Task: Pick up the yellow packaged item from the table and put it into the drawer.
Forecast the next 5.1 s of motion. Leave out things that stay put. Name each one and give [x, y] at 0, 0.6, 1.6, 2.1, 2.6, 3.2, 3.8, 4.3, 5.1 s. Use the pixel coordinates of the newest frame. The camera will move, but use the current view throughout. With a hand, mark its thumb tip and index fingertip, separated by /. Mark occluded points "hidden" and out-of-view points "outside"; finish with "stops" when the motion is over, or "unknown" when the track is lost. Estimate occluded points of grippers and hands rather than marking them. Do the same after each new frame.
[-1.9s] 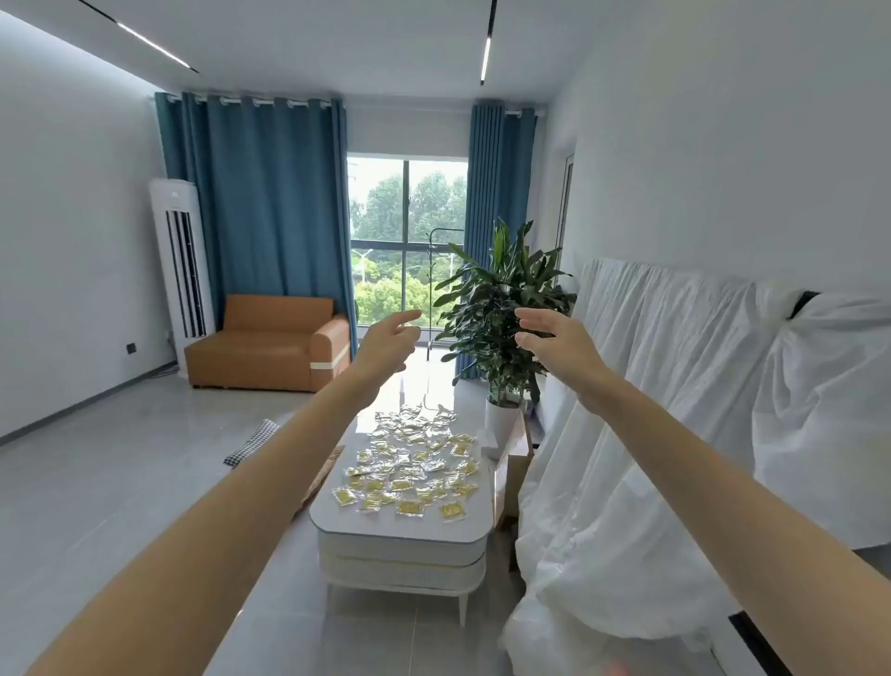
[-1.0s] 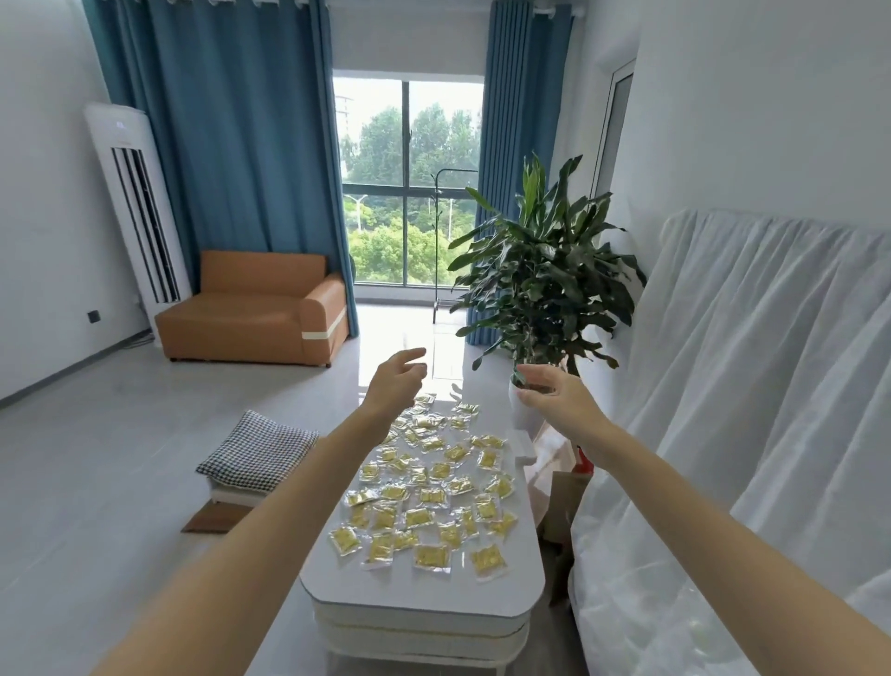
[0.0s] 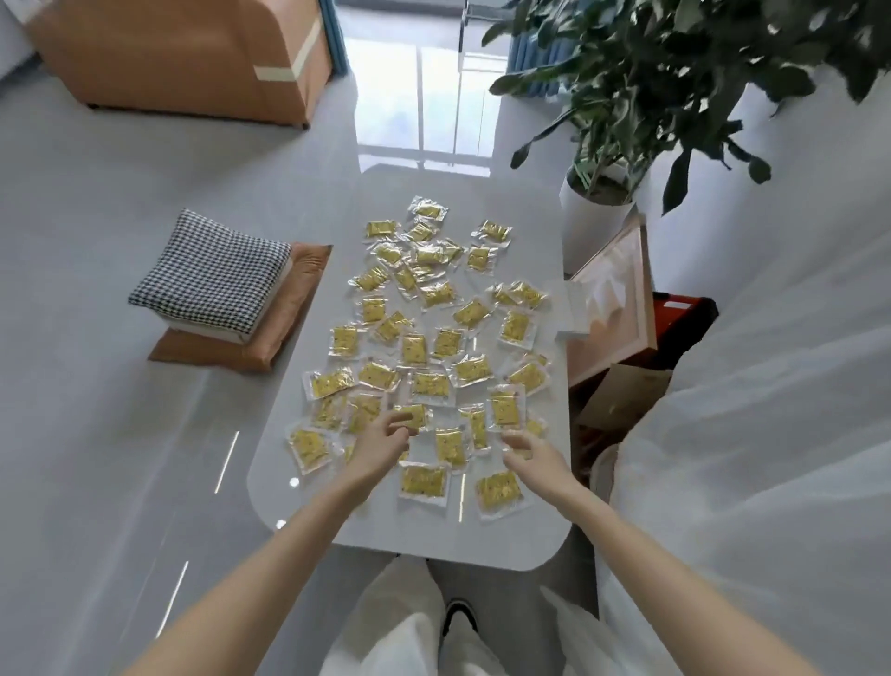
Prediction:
yellow packet: [423, 481] [429, 485] [411, 476] [396, 471] [396, 468] [325, 439] [136, 412] [116, 325] [215, 258]
yellow packets: [497, 489] [495, 494] [458, 459] [459, 456] [456, 474] [422, 407] [245, 395] [196, 325] [269, 284]
left hand: [402, 431]/[413, 416] [417, 469]/[421, 452] [412, 465]/[407, 469] [392, 462]/[388, 470] [390, 457]/[383, 450] [308, 427]/[303, 419] [67, 404]/[83, 403] [52, 298]/[67, 305] [186, 220]/[198, 224]
right hand: [505, 452]/[500, 435] [500, 494]/[498, 468] [452, 440]/[458, 438] [439, 453]/[473, 429] [438, 462]/[458, 460] [394, 401]/[406, 401] [191, 384]/[204, 388] [148, 309]/[155, 309] [241, 253]/[250, 255]

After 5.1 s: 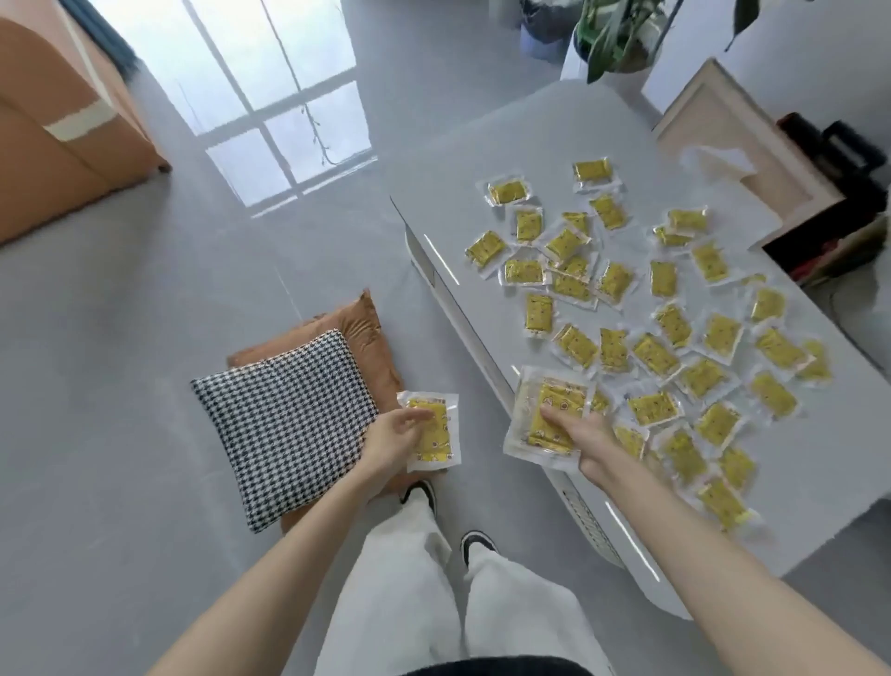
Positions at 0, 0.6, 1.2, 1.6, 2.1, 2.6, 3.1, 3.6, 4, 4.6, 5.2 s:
yellow packet: [430, 429] [463, 383] [488, 386] [485, 377] [435, 410] [405, 416] [457, 397] [497, 432] [495, 430] [507, 428] [518, 431]
yellow packets: [553, 417] [538, 380] [535, 374] [533, 375] [514, 389] [497, 436] [508, 463] [517, 468] [519, 461] [534, 465] [545, 468]
white drawer with wood-grain bottom: [501, 404] [501, 404] [501, 404] [492, 379] [454, 385] stops
left hand: [420, 426]/[436, 418] [469, 377]/[468, 379] [492, 381]/[494, 388] [493, 382]/[492, 388] [440, 409]/[441, 414] [405, 415]/[407, 412] [446, 397]/[458, 397] [472, 435]/[494, 427] [471, 435]/[505, 424] [483, 433]/[512, 422] [490, 429]/[521, 428]
right hand: [538, 414]/[541, 408] [532, 370]/[537, 370] [531, 363]/[538, 363] [527, 364]/[536, 365] [508, 381]/[514, 379] [492, 429]/[495, 427] [504, 456]/[512, 463] [517, 476]/[526, 469] [496, 485]/[506, 445] [514, 476]/[513, 450] [504, 486]/[513, 470]

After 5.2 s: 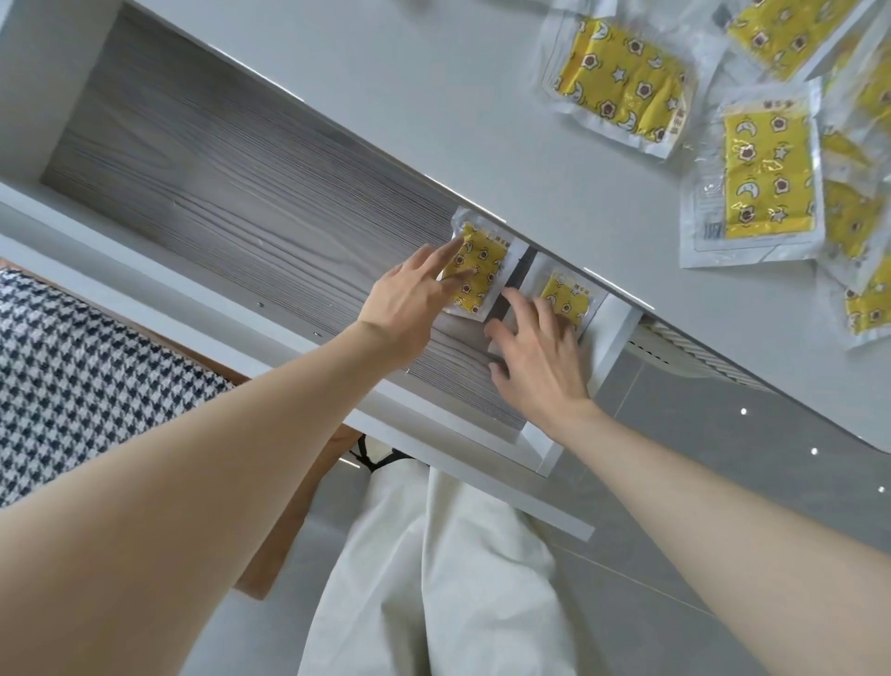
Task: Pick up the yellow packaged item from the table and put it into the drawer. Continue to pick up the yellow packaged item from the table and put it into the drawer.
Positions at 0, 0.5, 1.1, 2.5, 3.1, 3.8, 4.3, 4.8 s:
yellow packet: [479, 265] [481, 267] [494, 286] stops
yellow packets: [560, 301] [561, 302] [742, 459] hidden hidden hidden hidden hidden
left hand: [423, 294]/[480, 254] [429, 316]/[478, 268] [294, 314]/[368, 197] unknown
right hand: [502, 375]/[505, 339] [524, 368]/[497, 331] [780, 459]/[694, 380] unknown

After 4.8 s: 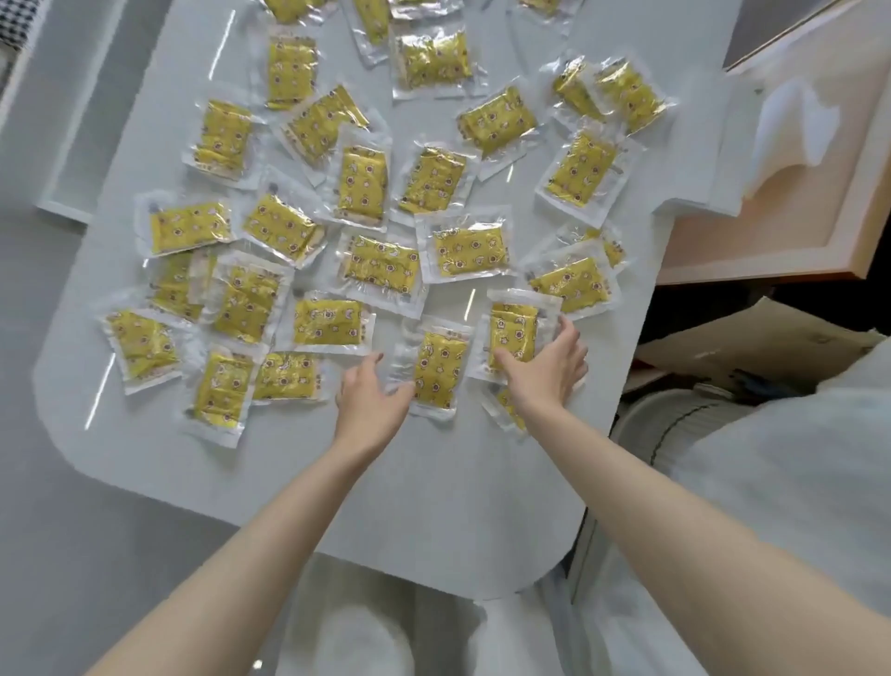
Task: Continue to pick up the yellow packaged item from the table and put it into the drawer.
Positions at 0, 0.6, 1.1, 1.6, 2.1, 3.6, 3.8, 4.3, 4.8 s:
yellow packet: [439, 368] [446, 369] [444, 379] [418, 434] [123, 598] hidden hidden outside outside
yellow packets: [514, 334] [535, 386] [526, 383] [530, 407] [394, 523] outside outside outside outside
left hand: [410, 380]/[381, 347] [455, 367]/[401, 358] [454, 376]/[414, 377] [420, 433]/[401, 437] [127, 600]/[147, 553] unknown
right hand: [496, 346]/[557, 320] [537, 389]/[540, 419] [517, 380]/[546, 386] [525, 401]/[548, 383] [371, 583]/[441, 431] outside outside outside outside

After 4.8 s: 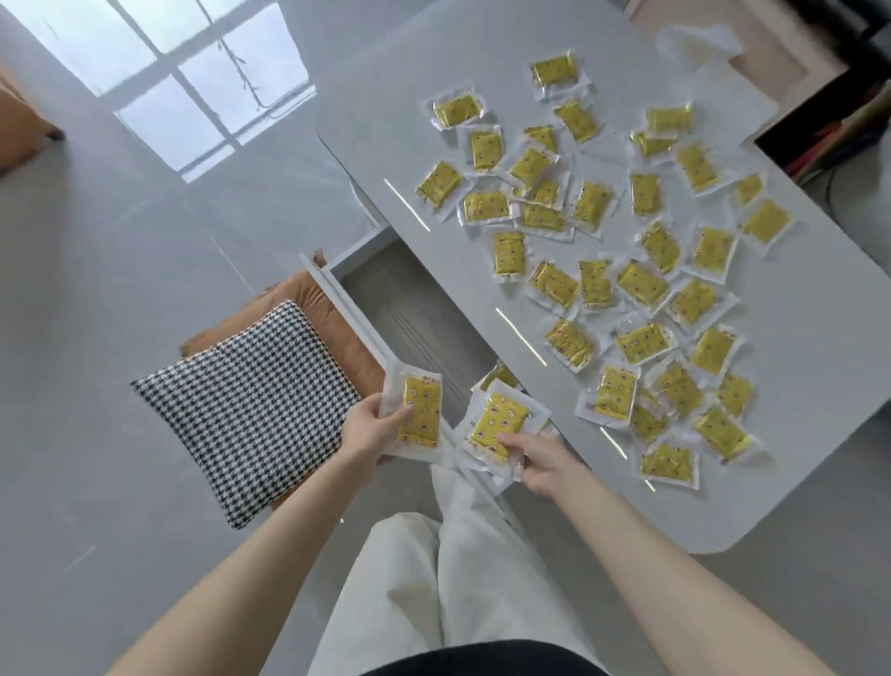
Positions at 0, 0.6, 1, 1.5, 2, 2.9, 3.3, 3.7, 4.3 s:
yellow packet: [418, 411] [455, 375] [477, 358] [474, 360] [473, 359] [473, 367] stops
yellow packets: [498, 425] [491, 410] [503, 398] [499, 388] [497, 386] [503, 391] stops
left hand: [415, 407]/[410, 407] [455, 370]/[449, 367] [472, 357]/[465, 341] [458, 374]/[464, 348] [474, 388]/[475, 378] [494, 409]/[503, 407] [476, 408]/[479, 410] [477, 413]/[480, 409] [524, 494]/[535, 484]
right hand: [489, 446]/[494, 431] [480, 416]/[496, 417] [492, 400]/[513, 411] [497, 397]/[513, 409] [497, 401]/[507, 406] [516, 454]/[523, 427] [503, 451]/[508, 411] [508, 443]/[509, 422] [629, 568]/[626, 533]

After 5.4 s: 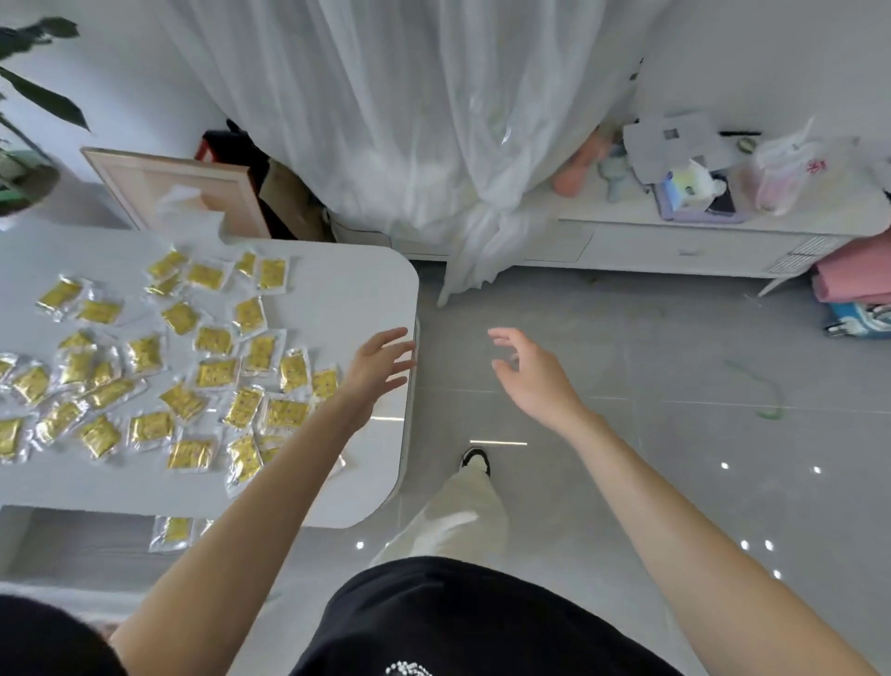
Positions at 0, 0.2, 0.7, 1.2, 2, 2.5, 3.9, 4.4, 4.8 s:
yellow packets: [271, 273] [271, 273] [271, 273] [271, 273] [271, 273] [273, 278] [261, 273] [272, 267] [282, 230]
yellow packet: [249, 315] [249, 315] [249, 315] [249, 315] [249, 315] [249, 315] [261, 307] [274, 296] [300, 260]
left hand: [406, 345]/[411, 331] [412, 266]/[414, 258] [347, 203]/[344, 202] [304, 231]/[295, 238] [278, 289]/[274, 295] [276, 294]/[277, 306] [262, 298]/[242, 317] [280, 293]/[266, 305] [298, 253]/[286, 274]
right hand: [497, 358]/[488, 330] [497, 279]/[486, 258] [414, 157]/[396, 151] [325, 174]/[306, 182] [270, 249]/[254, 255] [278, 271]/[261, 274] [270, 272]/[236, 268] [275, 266]/[266, 263] [282, 230]/[275, 230]

